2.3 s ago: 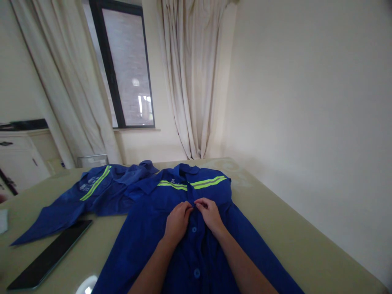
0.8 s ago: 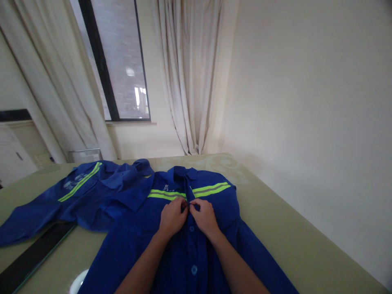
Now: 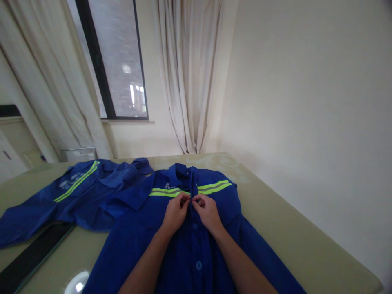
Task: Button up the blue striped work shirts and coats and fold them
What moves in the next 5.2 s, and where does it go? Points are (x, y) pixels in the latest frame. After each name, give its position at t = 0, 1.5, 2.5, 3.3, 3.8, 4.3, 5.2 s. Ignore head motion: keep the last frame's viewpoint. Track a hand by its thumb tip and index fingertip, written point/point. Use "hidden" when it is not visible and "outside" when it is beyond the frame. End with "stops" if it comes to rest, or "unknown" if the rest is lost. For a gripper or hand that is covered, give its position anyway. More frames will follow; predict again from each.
blue short-sleeved work shirt with reflective stripes: (195, 235) (196, 245) (198, 244) (199, 241) (199, 241) (201, 248) (201, 248)
left hand: (189, 200)/(191, 200) (186, 217)/(186, 200) (189, 194)/(190, 194) (189, 190)/(190, 191) (191, 191)/(192, 191) (191, 192)/(193, 191) (191, 189)/(192, 189)
right hand: (194, 202)/(192, 202) (193, 204)/(195, 205) (194, 194)/(193, 194) (193, 190)/(191, 189) (196, 189)/(194, 188) (198, 188)/(196, 187) (195, 190)/(193, 190)

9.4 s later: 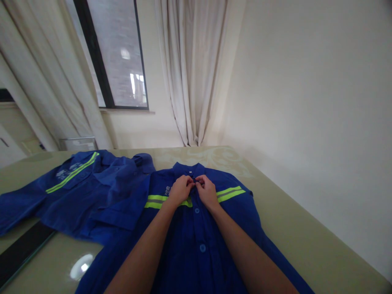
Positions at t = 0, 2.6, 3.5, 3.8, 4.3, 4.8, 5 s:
right hand: (197, 183)/(195, 180) (198, 180)/(193, 179) (228, 193)/(235, 183) (229, 189)/(233, 182) (229, 185)/(232, 179) stops

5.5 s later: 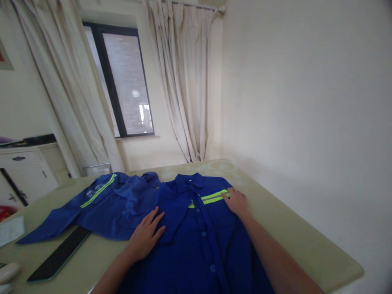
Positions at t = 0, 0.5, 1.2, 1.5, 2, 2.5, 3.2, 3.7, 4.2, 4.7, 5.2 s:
blue short-sleeved work shirt with reflective stripes: (196, 240) (195, 238) (195, 236) (197, 231) (197, 227) (199, 227) stops
left hand: (163, 226)/(163, 213) (147, 217)/(150, 207) (186, 209)/(188, 198) (193, 219)/(197, 207) (194, 224)/(200, 210) stops
right hand: (223, 193)/(226, 190) (223, 193)/(227, 190) (221, 191)/(224, 190) (221, 190)/(224, 188) (229, 184)/(233, 183) (205, 196)/(201, 194) (215, 195)/(216, 193) (239, 176)/(237, 176) (228, 184)/(229, 179) (218, 193)/(219, 178) (249, 179)/(246, 179)

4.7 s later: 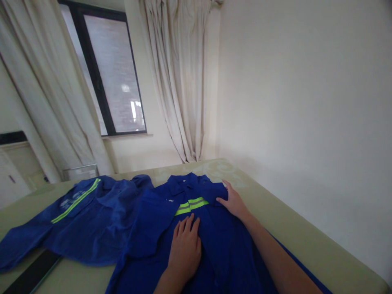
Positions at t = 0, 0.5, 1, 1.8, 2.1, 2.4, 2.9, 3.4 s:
left hand: (195, 235)/(199, 218) (196, 234)/(200, 217) (195, 234)/(200, 217) (196, 234)/(201, 217) (197, 234)/(201, 217) (196, 235)/(200, 217) (196, 235)/(200, 217) (191, 219)/(198, 210)
right hand: (219, 197)/(219, 181) (251, 181)/(248, 180) (229, 186)/(224, 178) (254, 183)/(254, 185) (247, 183)/(249, 180) (230, 198)/(223, 198) (209, 204)/(210, 191) (218, 203)/(214, 195)

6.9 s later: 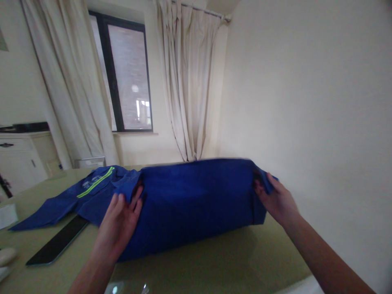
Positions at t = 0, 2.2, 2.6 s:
blue short-sleeved work shirt with reflective stripes: (197, 206) (195, 233) (193, 235)
right hand: (254, 171)/(245, 166) (267, 218)/(266, 210) (182, 212)/(184, 200)

